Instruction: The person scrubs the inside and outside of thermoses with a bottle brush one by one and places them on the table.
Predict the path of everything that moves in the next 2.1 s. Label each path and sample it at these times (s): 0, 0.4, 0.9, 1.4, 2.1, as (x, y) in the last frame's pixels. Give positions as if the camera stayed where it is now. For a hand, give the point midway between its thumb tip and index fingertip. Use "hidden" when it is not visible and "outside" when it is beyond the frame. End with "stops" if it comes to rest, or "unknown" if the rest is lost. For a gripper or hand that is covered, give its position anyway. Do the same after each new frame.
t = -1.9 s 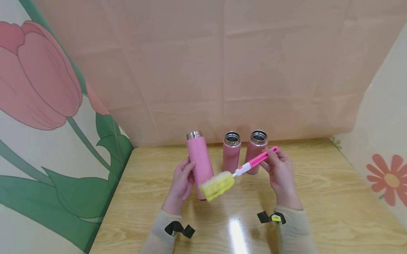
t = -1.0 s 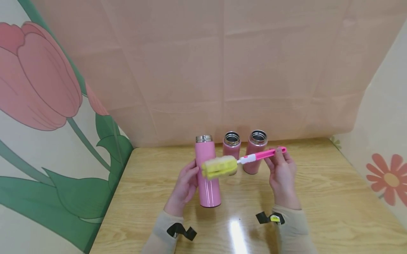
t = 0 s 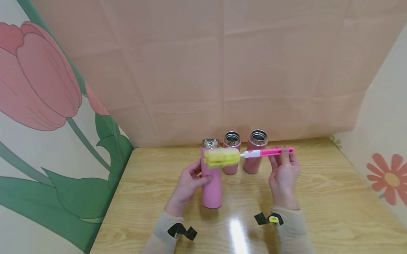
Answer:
pink thermos: (212, 174) (213, 174) (210, 172) (206, 168) (201, 164)
bottle brush with yellow sponge and pink handle: (248, 155) (249, 152) (247, 157) (242, 166) (242, 175)
left hand: (217, 167) (217, 167) (212, 164) (209, 161) (204, 157)
right hand: (293, 147) (295, 147) (290, 147) (282, 147) (274, 149)

